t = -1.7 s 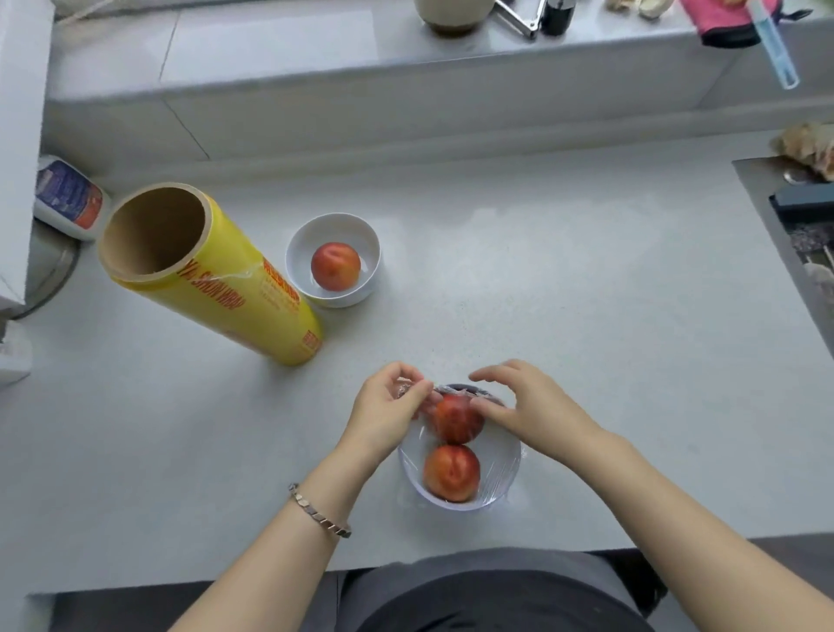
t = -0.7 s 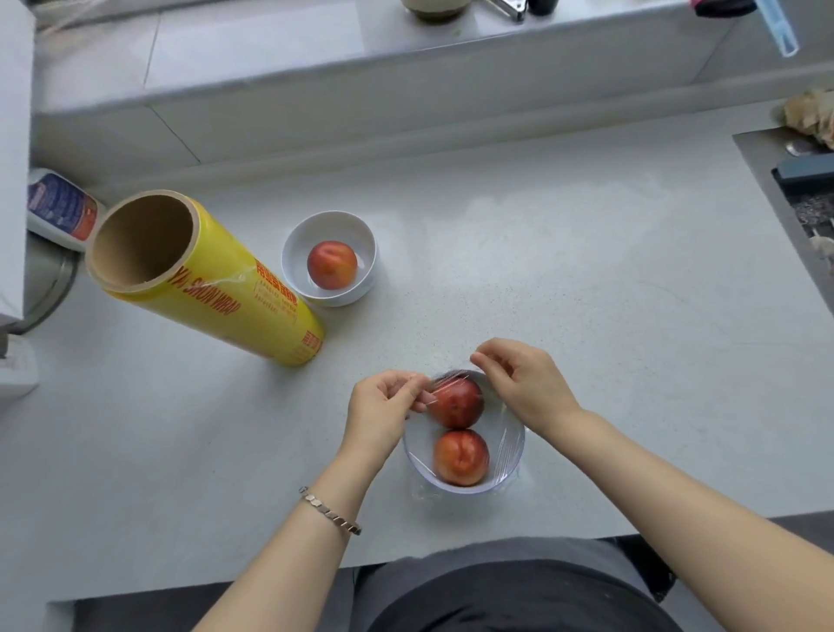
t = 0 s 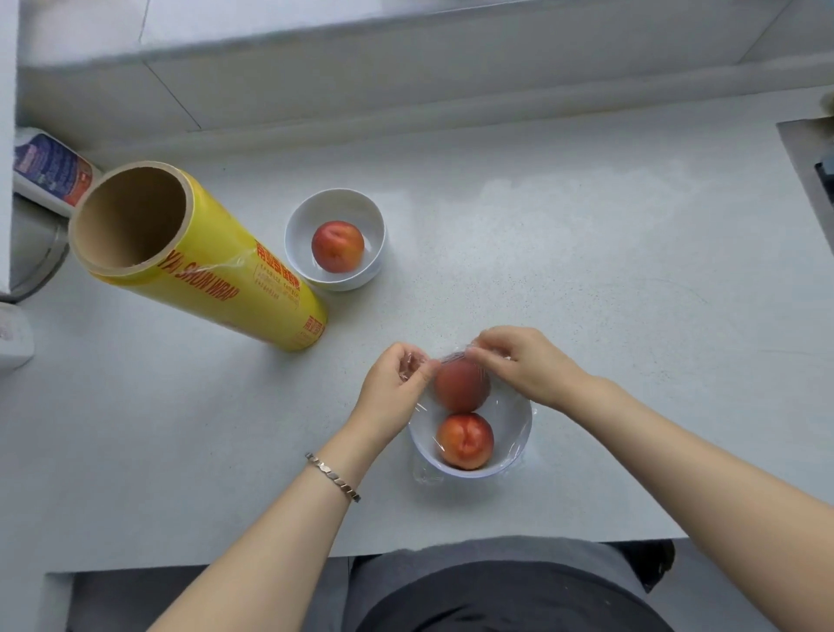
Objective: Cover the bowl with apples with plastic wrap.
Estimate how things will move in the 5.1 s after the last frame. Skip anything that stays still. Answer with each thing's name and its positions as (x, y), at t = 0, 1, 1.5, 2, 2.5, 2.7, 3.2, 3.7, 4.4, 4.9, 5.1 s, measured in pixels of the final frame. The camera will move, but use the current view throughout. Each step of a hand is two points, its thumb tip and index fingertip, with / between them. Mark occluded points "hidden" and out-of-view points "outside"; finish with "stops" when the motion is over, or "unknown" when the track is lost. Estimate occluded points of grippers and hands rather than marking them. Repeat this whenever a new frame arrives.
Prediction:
white and blue bowl with two apples: (469, 414) (469, 414) (469, 414) (473, 409) (471, 404) (469, 402) (433, 391) (433, 390) (426, 384) (430, 397) (434, 397)
clear plastic wrap sheet: (468, 410) (465, 401) (467, 407) (474, 406) (479, 398) (474, 398) (438, 386) (437, 385) (432, 380) (434, 392) (440, 391)
left hand: (435, 357)/(430, 364) (388, 334)/(398, 353) (382, 347)/(360, 335) (508, 461)/(457, 335) (508, 453)/(452, 333) (509, 449)/(445, 332) (473, 446)/(416, 321) (466, 447)/(430, 320) (482, 422)/(398, 324) (471, 454)/(426, 325) (479, 448)/(432, 323)
right hand: (464, 348)/(476, 364) (467, 323)/(473, 344) (514, 341)/(511, 370) (511, 338)/(518, 351) (533, 331)/(537, 343) (518, 332)/(520, 351) (476, 323)/(469, 355) (483, 306)/(482, 331) (535, 320)/(517, 352) (470, 341)/(470, 358) (494, 320)/(487, 339)

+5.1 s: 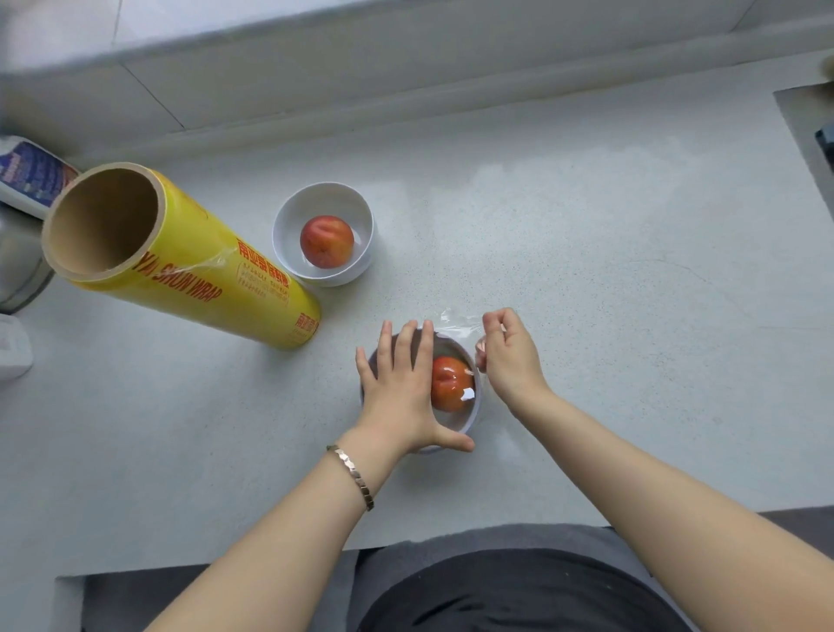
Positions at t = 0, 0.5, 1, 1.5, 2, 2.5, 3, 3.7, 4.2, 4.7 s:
white and blue bowl with two apples: (429, 390) (429, 389) (434, 388) (436, 388) (438, 386) (436, 388) (442, 391) (442, 393) (452, 412) (453, 430)
clear plastic wrap sheet: (434, 383) (434, 382) (438, 383) (441, 385) (451, 382) (445, 386) (449, 387) (449, 390) (455, 407) (462, 425)
left hand: (475, 438)/(423, 315) (476, 433)/(420, 315) (493, 418)/(407, 319) (475, 447)/(435, 320) (483, 438)/(429, 316) (487, 402)/(392, 331) (488, 436)/(435, 319) (453, 371)/(389, 319) (433, 335)/(423, 373) (444, 405)/(428, 372)
right hand: (486, 309)/(479, 329) (495, 308)/(494, 328) (486, 321)/(475, 352) (490, 341)/(491, 358) (517, 338)/(520, 352) (510, 344)/(496, 381) (503, 340)/(507, 359) (532, 322)/(517, 356) (499, 383)/(483, 368) (498, 407)/(488, 387)

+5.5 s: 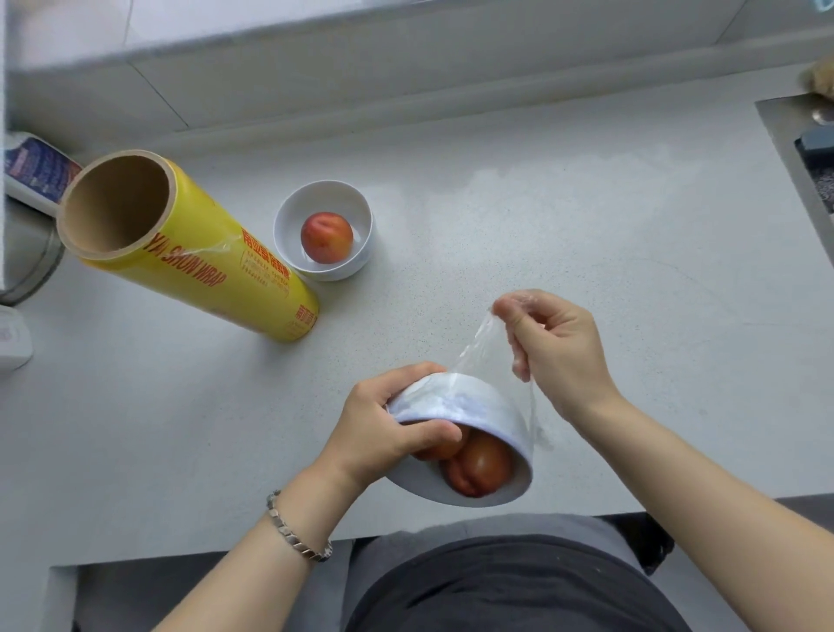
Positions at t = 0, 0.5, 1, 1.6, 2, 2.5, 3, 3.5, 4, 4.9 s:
white and blue bowl with two apples: (461, 437) (465, 425) (466, 425) (446, 401) (470, 418) (469, 408) (459, 422) (452, 426) (454, 432) (462, 457)
clear plastic wrap sheet: (477, 413) (478, 417) (477, 425) (447, 404) (470, 418) (473, 404) (470, 414) (465, 419) (467, 423) (474, 440)
left hand: (463, 438)/(464, 377) (475, 444)/(457, 353) (463, 447)/(454, 355) (445, 429)/(430, 340) (449, 385)/(439, 344) (477, 398)/(456, 352) (474, 432)/(442, 370) (467, 444)/(440, 372) (470, 449)/(446, 375) (466, 457)/(460, 397)
right hand: (497, 297)/(494, 311) (474, 313)/(473, 327) (545, 312)/(528, 324) (462, 449)/(435, 347) (498, 412)/(473, 375) (498, 331)/(486, 354) (492, 344)/(502, 354) (486, 362)/(507, 398) (486, 346)/(488, 371) (488, 372)/(481, 364)

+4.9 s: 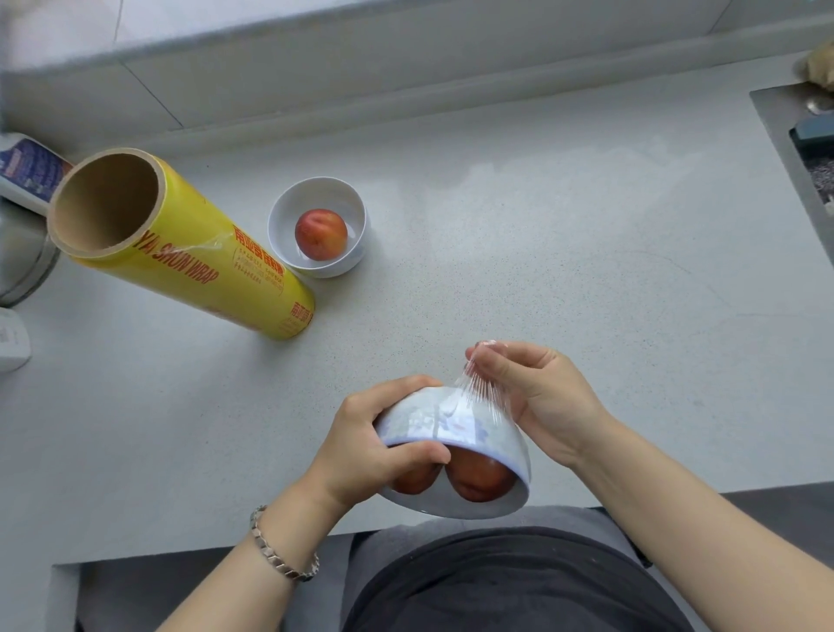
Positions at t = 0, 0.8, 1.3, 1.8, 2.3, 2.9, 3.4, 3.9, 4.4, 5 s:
white and blue bowl with two apples: (453, 450) (455, 439) (437, 409) (438, 406) (467, 429) (446, 420) (449, 437) (450, 430) (454, 430) (441, 429)
clear plastic wrap sheet: (465, 433) (460, 435) (439, 409) (438, 406) (467, 429) (450, 414) (457, 427) (455, 422) (459, 421) (441, 427)
left hand: (456, 448)/(452, 391) (446, 466)/(434, 374) (442, 429)/(420, 347) (399, 385)/(409, 339) (475, 383)/(478, 344) (464, 414)/(438, 362) (464, 433)/(441, 380) (468, 427)/(442, 375) (463, 424)/(438, 370) (451, 426)/(428, 366)
right hand: (479, 365)/(472, 357) (489, 416)/(496, 406) (438, 443)/(422, 347) (474, 439)/(446, 362) (489, 402)/(460, 385) (459, 372)/(464, 385) (459, 383)/(484, 402) (442, 339)/(460, 371) (443, 349)/(463, 359) (445, 380)/(417, 373)

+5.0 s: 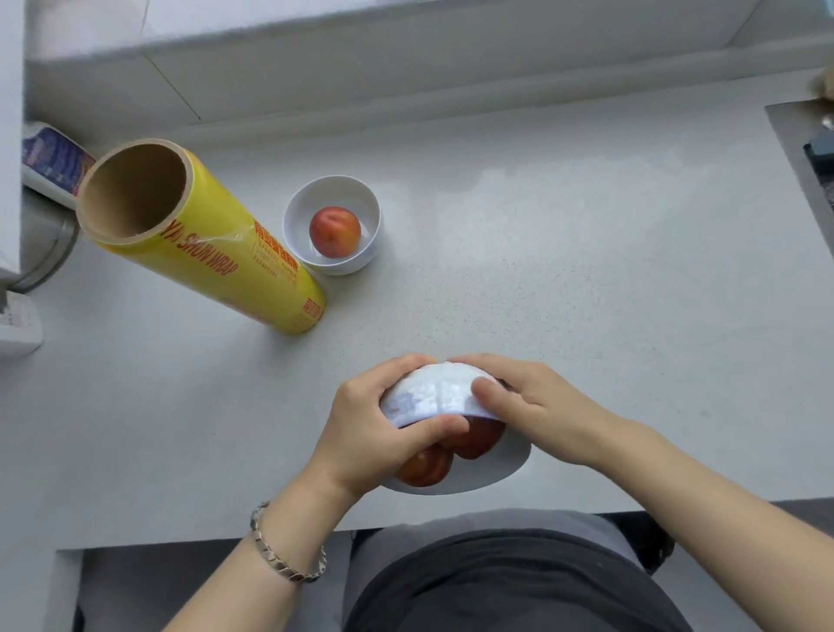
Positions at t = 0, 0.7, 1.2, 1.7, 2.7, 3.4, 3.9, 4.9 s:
white and blue bowl with two apples: (455, 427) (468, 420) (456, 429) (460, 439) (462, 431) (447, 413) (464, 408) (466, 427)
clear plastic wrap sheet: (455, 425) (468, 420) (463, 418) (468, 430) (466, 422) (447, 412) (466, 405) (473, 423)
left hand: (466, 424)/(443, 364) (453, 366)/(461, 352) (451, 403)/(441, 368) (476, 429)/(459, 375) (474, 417)/(454, 368) (452, 398)/(428, 347) (445, 375)/(453, 331) (501, 445)/(452, 374)
right hand: (461, 378)/(430, 371) (489, 375)/(466, 345) (482, 336)/(487, 359) (446, 355)/(483, 403) (432, 344)/(454, 368) (461, 382)/(429, 342) (486, 394)/(477, 348) (475, 370)/(485, 383)

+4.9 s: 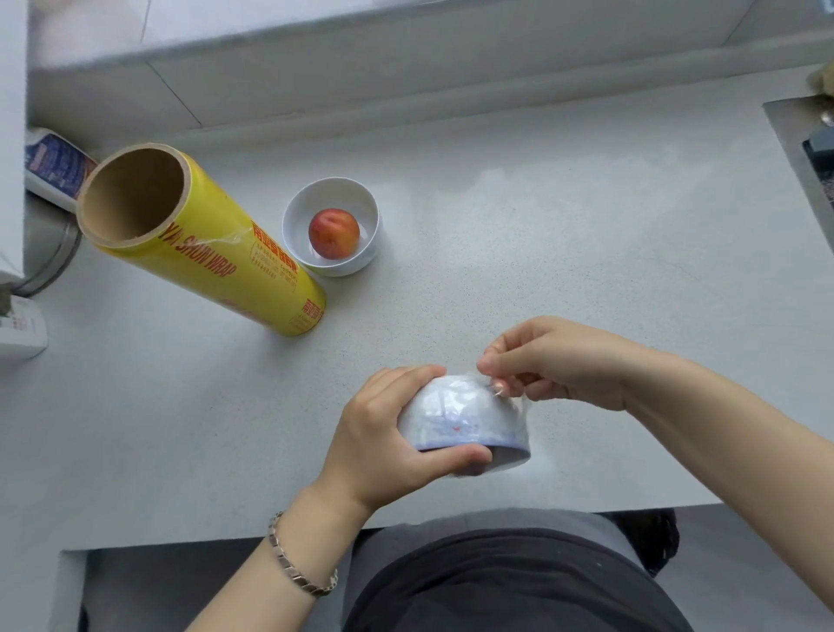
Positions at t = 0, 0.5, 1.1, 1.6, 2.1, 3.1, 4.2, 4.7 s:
white and blue bowl with two apples: (463, 425) (469, 431) (472, 445) (472, 454) (472, 457) (461, 426) (470, 436) (470, 444)
clear plastic wrap sheet: (469, 421) (477, 426) (478, 435) (478, 447) (477, 453) (462, 424) (474, 431) (477, 433)
left hand: (496, 442)/(448, 373) (502, 453)/(461, 384) (500, 458)/(471, 380) (489, 477)/(470, 377) (488, 482)/(467, 388) (461, 420)/(451, 366) (491, 440)/(459, 376) (499, 462)/(456, 388)
right hand: (471, 369)/(482, 381) (452, 381)/(495, 414) (474, 336)/(455, 362) (456, 367)/(460, 385) (461, 398)/(489, 410) (476, 451)/(459, 349) (449, 393)/(472, 392) (457, 368)/(480, 387)

